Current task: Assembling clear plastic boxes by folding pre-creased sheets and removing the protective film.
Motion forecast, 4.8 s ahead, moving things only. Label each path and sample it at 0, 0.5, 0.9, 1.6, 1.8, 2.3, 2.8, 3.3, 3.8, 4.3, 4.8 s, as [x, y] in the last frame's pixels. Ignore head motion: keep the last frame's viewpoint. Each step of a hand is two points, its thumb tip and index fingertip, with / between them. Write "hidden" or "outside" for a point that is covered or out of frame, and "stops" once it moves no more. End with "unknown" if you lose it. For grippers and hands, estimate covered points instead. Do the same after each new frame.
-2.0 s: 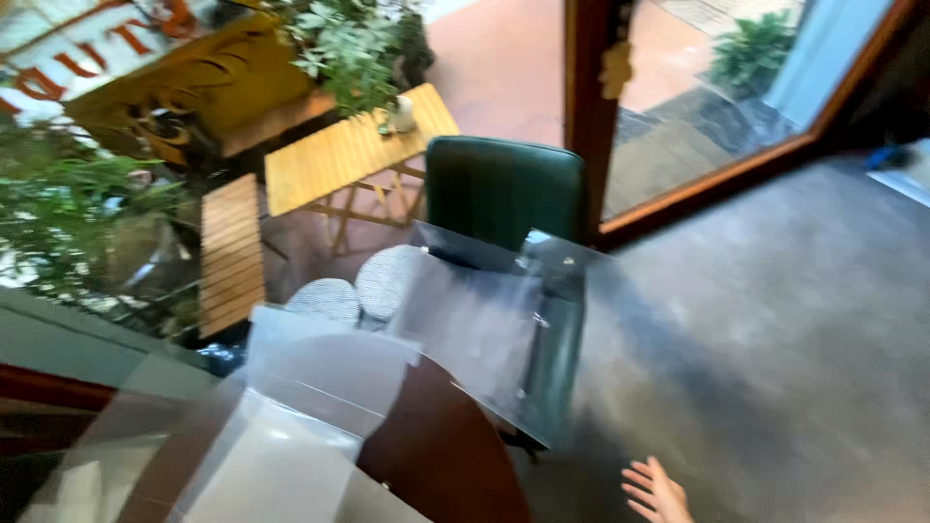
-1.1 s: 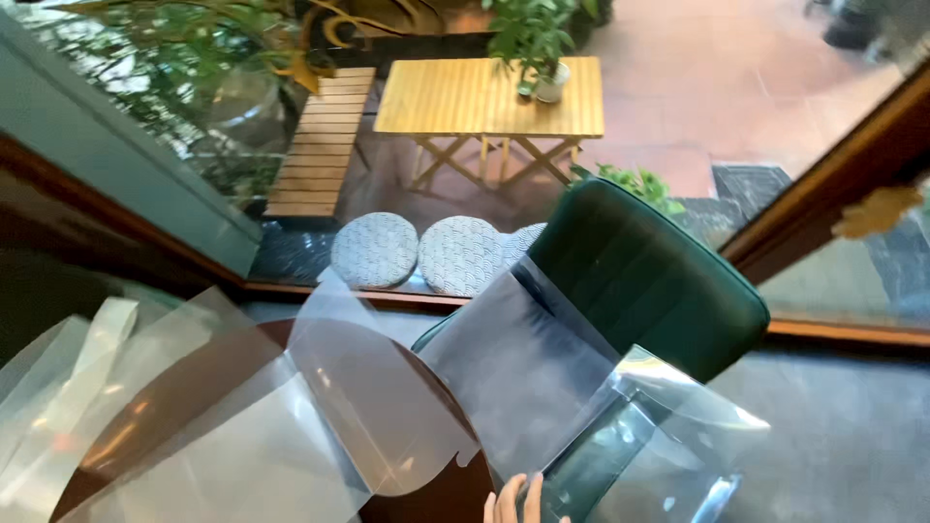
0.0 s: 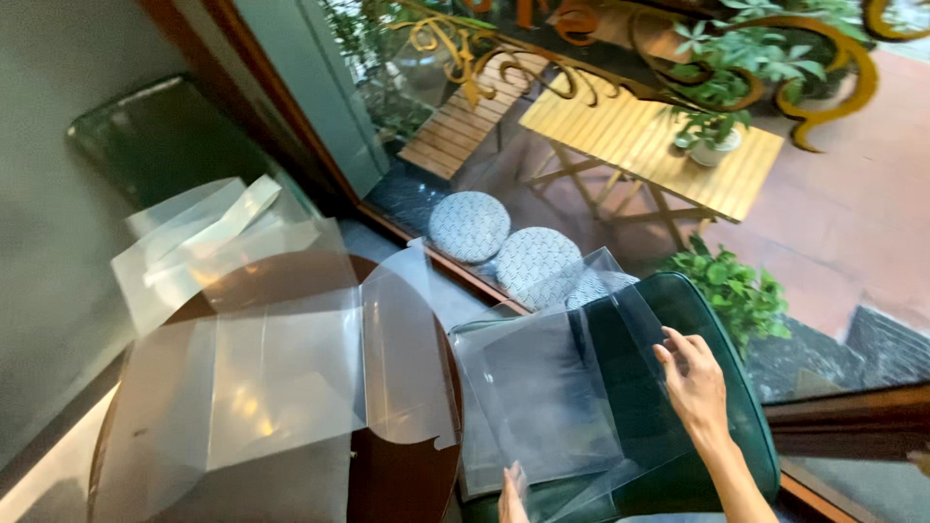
clear glossy plastic box sheet: [578, 392] [562, 375] [563, 364] [591, 342] [572, 362] [534, 373] stops
frosted plastic box sheet with flaps: [283, 378] [283, 378] [283, 378] [283, 378] [283, 378] [196, 384] [154, 439] [136, 457] [171, 453] [185, 446] [164, 447]
left hand: [500, 467]/[515, 458] [489, 465]/[501, 465] [503, 465]/[503, 460] outside outside/[317, 515] [146, 449]/[145, 451] outside outside outside [288, 504]/[292, 507] [272, 501]/[273, 505]
right hand: [658, 348]/[660, 331] [637, 352]/[648, 329] [649, 364]/[658, 342] [639, 391]/[633, 376] [572, 418]/[562, 409] [409, 419]/[448, 408] [353, 463]/[375, 449] [345, 519]/[280, 478] [334, 518]/[310, 483] [326, 487]/[320, 492] [330, 473]/[356, 435]

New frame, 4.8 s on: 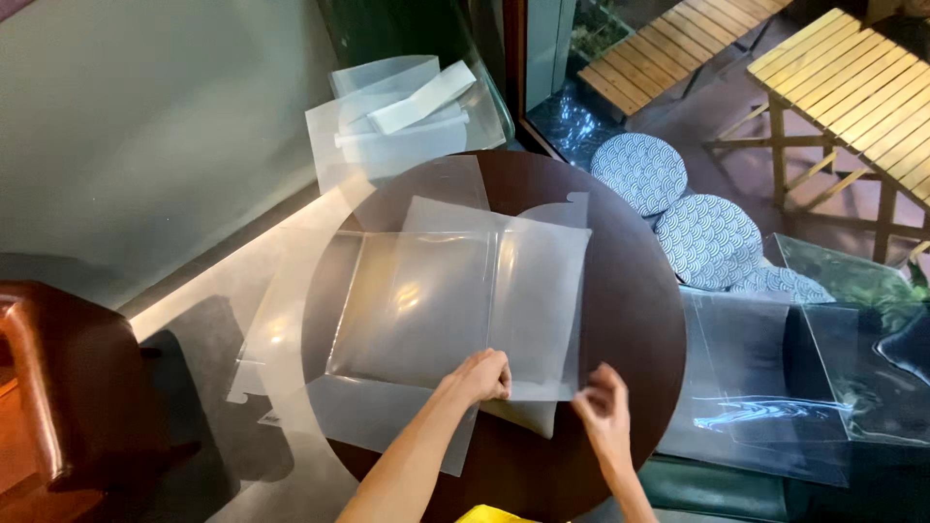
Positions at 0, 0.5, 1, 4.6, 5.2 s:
frosted plastic box sheet with flaps: [414, 308] [416, 310] [419, 319] [413, 365] [401, 343]
left hand: [499, 392]/[502, 397] [498, 397]/[505, 395] [498, 419]/[500, 415] unknown
right hand: [576, 390]/[599, 361] [558, 392]/[574, 378] [540, 429]/[551, 428] [499, 521]/outside unknown

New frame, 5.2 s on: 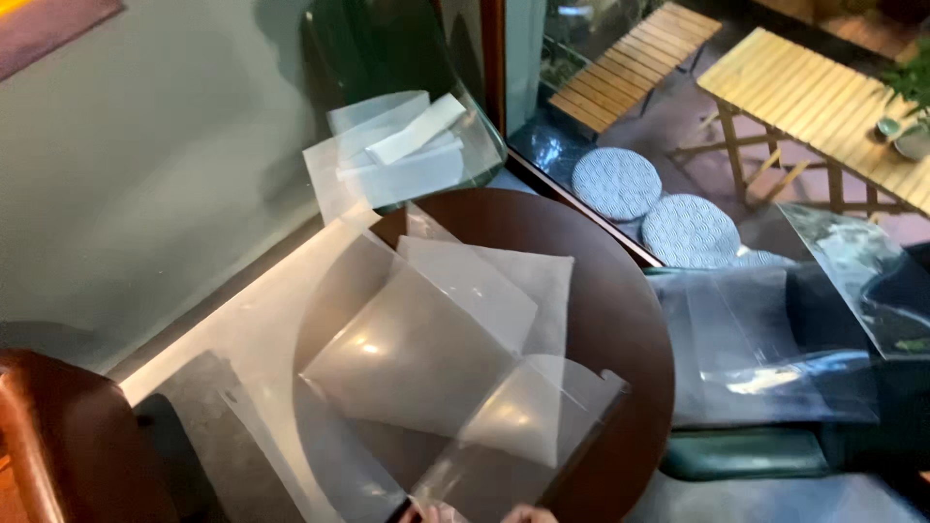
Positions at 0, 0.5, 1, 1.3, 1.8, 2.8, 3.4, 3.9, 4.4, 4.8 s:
frosted plastic box sheet with flaps: [431, 350] [431, 318] [441, 302] [449, 314] [443, 303] [455, 321] stops

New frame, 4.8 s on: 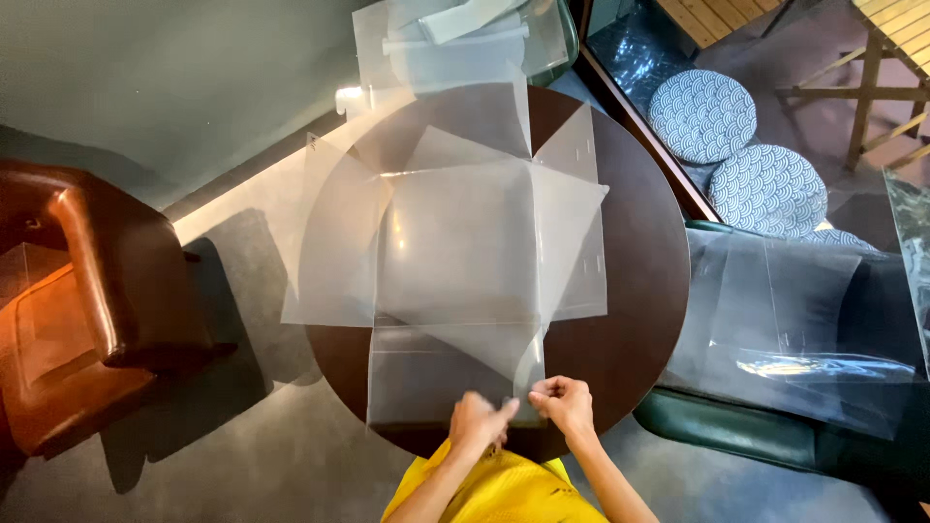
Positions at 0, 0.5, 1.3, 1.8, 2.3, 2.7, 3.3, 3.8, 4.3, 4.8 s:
frosted plastic box sheet with flaps: [456, 244] [451, 246] [466, 249] [471, 255] [470, 250] [466, 260] [502, 253] [480, 256] [459, 234] [473, 238]
left hand: [515, 399]/[507, 431] [520, 422]/[521, 423] [493, 421]/[499, 421] [373, 387]/[369, 380] [349, 366]/[338, 330] [321, 246]/[325, 229] [332, 339]/[349, 334] [298, 168]/[320, 170] [339, 185]/[347, 170] [363, 155]/[360, 173]
right hand: [532, 394]/[534, 393] [518, 391]/[519, 381] [530, 347]/[522, 348] [532, 339]/[529, 343] [555, 358]/[554, 356] [547, 371]/[527, 360] [579, 393]/[584, 399] [431, 389]/[445, 364] [396, 249]/[399, 228] [357, 213]/[352, 186]

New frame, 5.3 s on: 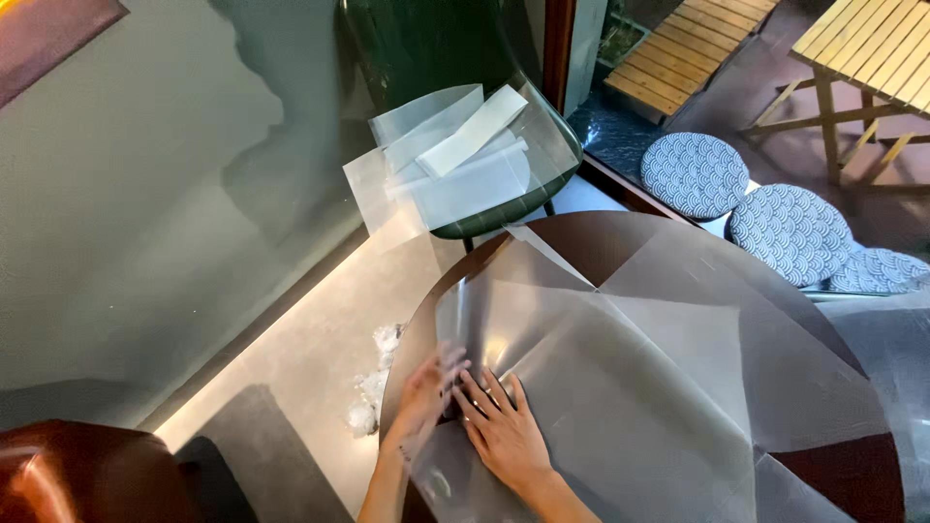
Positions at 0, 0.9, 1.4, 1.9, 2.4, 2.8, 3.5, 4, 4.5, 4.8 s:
frosted plastic box sheet with flaps: [618, 414] [579, 409] [569, 409] [565, 408] [568, 417] [591, 428] [572, 443] [563, 451] [565, 473] [550, 481]
left hand: [433, 360]/[446, 341] [438, 353]/[441, 368] [430, 352]/[443, 363] [414, 327]/[432, 339] [432, 364]/[436, 356] [434, 383]/[438, 387] [398, 340]/[391, 356] [369, 346]/[379, 364] [360, 461]/[388, 449] [341, 367]/[355, 367]
right hand: [466, 421]/[454, 388] [447, 404]/[454, 381] [441, 399]/[431, 377] [437, 393]/[431, 374] [435, 396]/[431, 377] [442, 443]/[457, 405] outside outside outside outside

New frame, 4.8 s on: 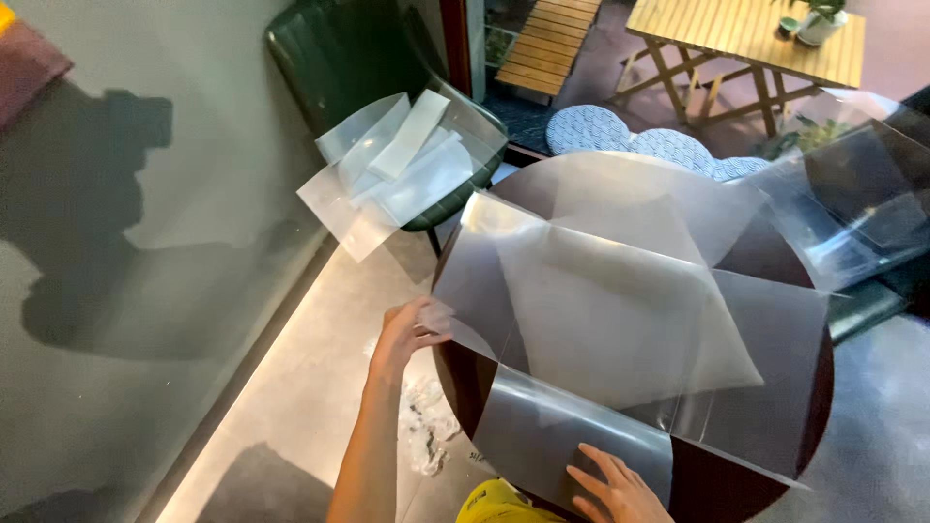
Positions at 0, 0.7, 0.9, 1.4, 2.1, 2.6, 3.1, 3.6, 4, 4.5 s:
left hand: [428, 297]/[429, 305] [467, 360]/[482, 380] [479, 373]/[492, 378] [475, 382]/[491, 374] [483, 393]/[492, 371] [481, 393]/[494, 373] [480, 392]/[496, 377] [481, 391]/[497, 372] [480, 395]/[496, 378] [482, 396]/[494, 391]
right hand: [572, 501]/[564, 465] [487, 395]/[480, 384] [486, 391]/[480, 376] [481, 388]/[477, 376] [485, 382]/[479, 377] [485, 397]/[479, 380] [487, 392]/[480, 387] stops

